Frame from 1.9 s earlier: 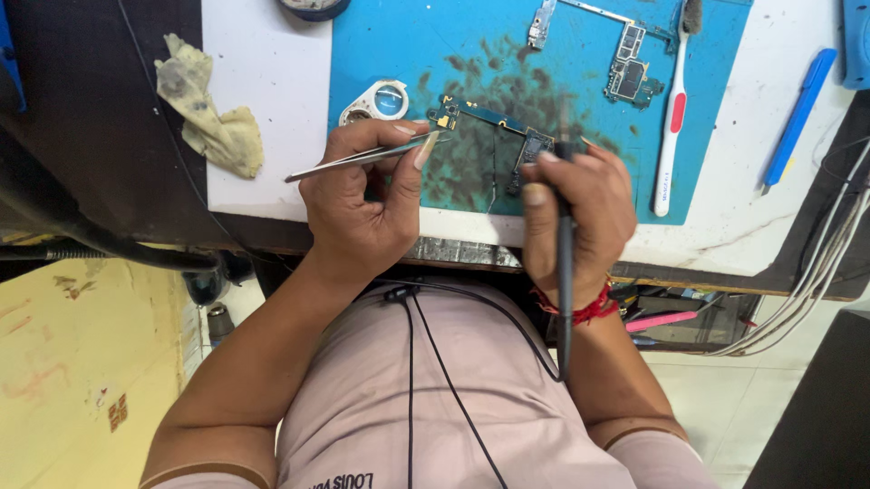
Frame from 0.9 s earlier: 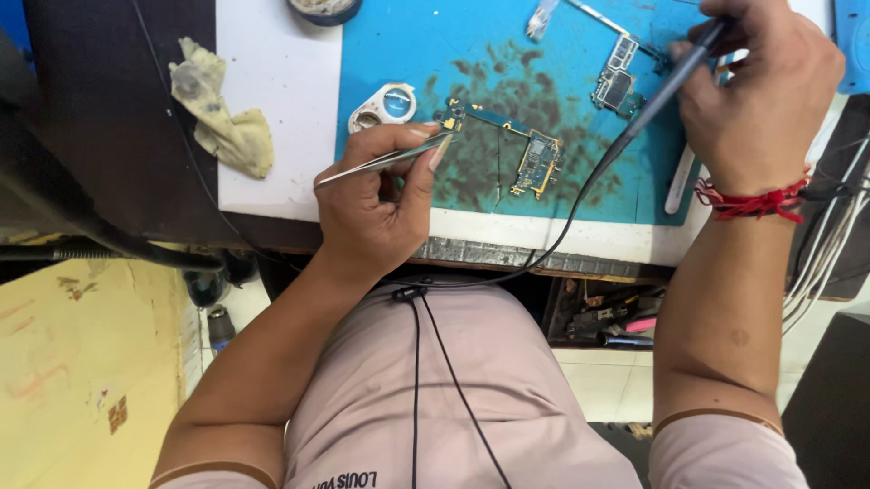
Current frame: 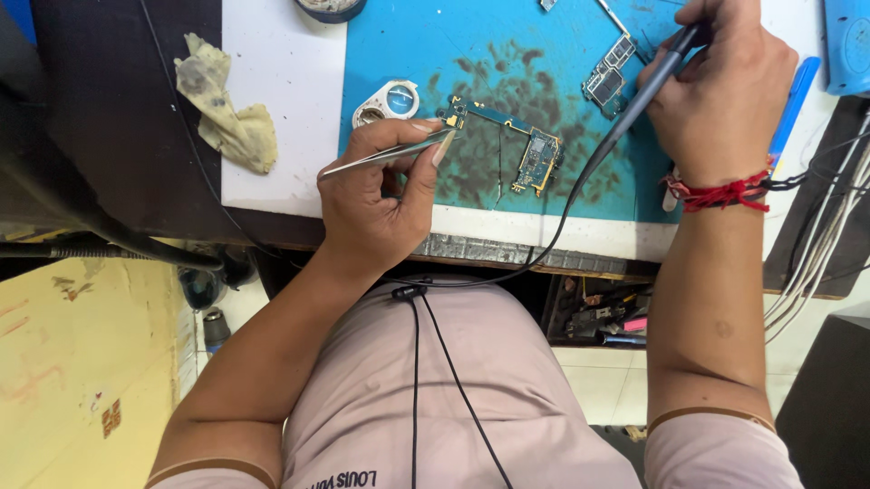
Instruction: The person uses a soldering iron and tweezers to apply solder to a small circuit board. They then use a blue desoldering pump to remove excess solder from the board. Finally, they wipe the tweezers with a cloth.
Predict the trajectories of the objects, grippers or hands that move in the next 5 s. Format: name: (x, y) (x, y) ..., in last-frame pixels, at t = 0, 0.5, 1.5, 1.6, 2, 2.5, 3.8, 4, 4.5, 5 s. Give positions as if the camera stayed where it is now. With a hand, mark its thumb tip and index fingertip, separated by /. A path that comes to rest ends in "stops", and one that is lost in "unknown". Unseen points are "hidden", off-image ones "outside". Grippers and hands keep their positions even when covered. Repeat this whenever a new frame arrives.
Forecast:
soldering iron: (669, 65) (738, 84) (575, 187) (560, 188) (556, 208) (557, 213) (536, 215) stops
metal tweezers: (387, 153) (395, 90) (338, 31) stops
white magnifying loupe: (387, 106) (410, 103) (372, 116) stops
left hand: (436, 150)/(418, 135) (425, 124)/(411, 63) (508, 197)/(511, 146) (505, 200)/(513, 159) (469, 213)/(498, 190) (486, 213)/(488, 192) (442, 163)/(437, 156) stops
right hand: (677, 67)/(691, 27) (710, 54)/(769, 30) (530, 157)/(579, 139) (518, 171)/(565, 151) (515, 194)/(552, 172) (511, 189)/(553, 174) (496, 186)/(511, 174) stops

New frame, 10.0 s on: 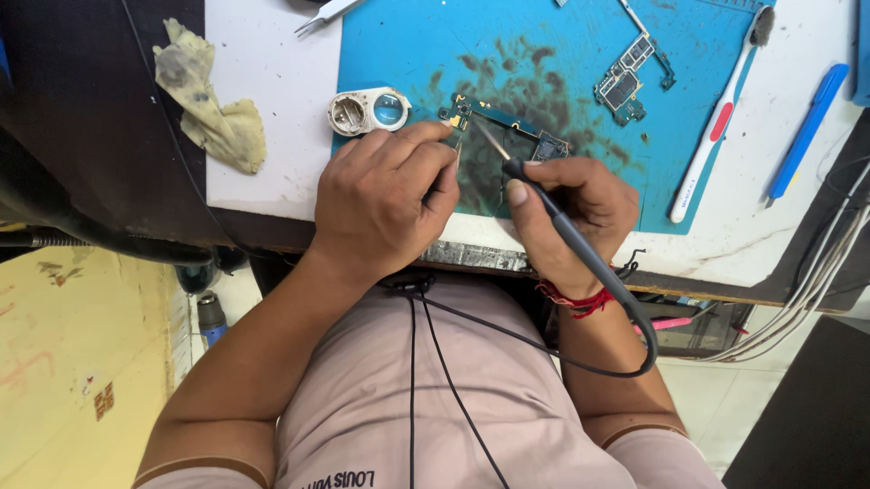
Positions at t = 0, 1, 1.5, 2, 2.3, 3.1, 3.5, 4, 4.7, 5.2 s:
soldering iron: (557, 217) (588, 212) (588, 213) (591, 209) (568, 214) (538, 231) (530, 228) (520, 237) (526, 232) (541, 227)
blue rounded desoldering tool: hidden hidden hidden outside (417, 147) (425, 139) (424, 139) (425, 140) (438, 187) (440, 188)
right hand: (517, 182)/(533, 171) (561, 170)/(582, 158) (562, 168)/(581, 153) (564, 173)/(583, 158) (540, 176)/(557, 163) (504, 197)/(527, 194) (496, 191)/(516, 187) (487, 204)/(505, 189) (495, 208)/(509, 183) (498, 204)/(515, 179)

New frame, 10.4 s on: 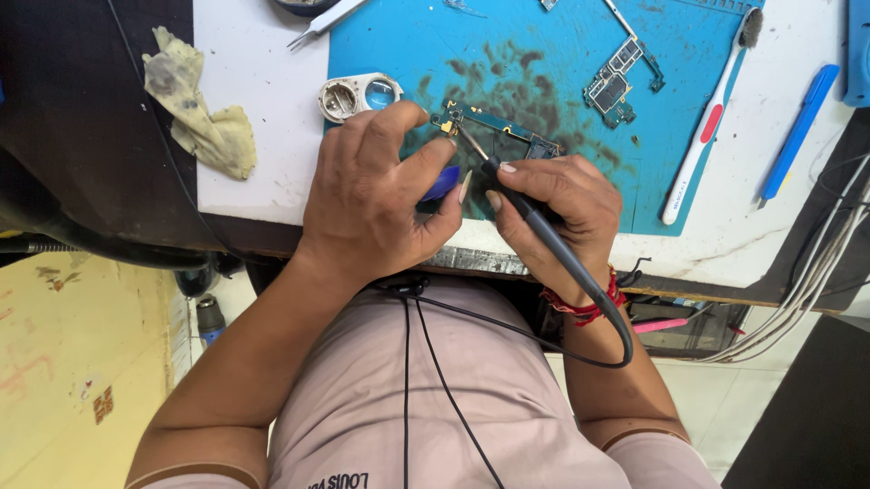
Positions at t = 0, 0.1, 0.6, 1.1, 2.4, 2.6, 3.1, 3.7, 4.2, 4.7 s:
left hand: (455, 189)/(444, 147) (455, 187)/(444, 145) (455, 185)/(444, 135) (454, 186)/(443, 139) (454, 182)/(439, 132) stops

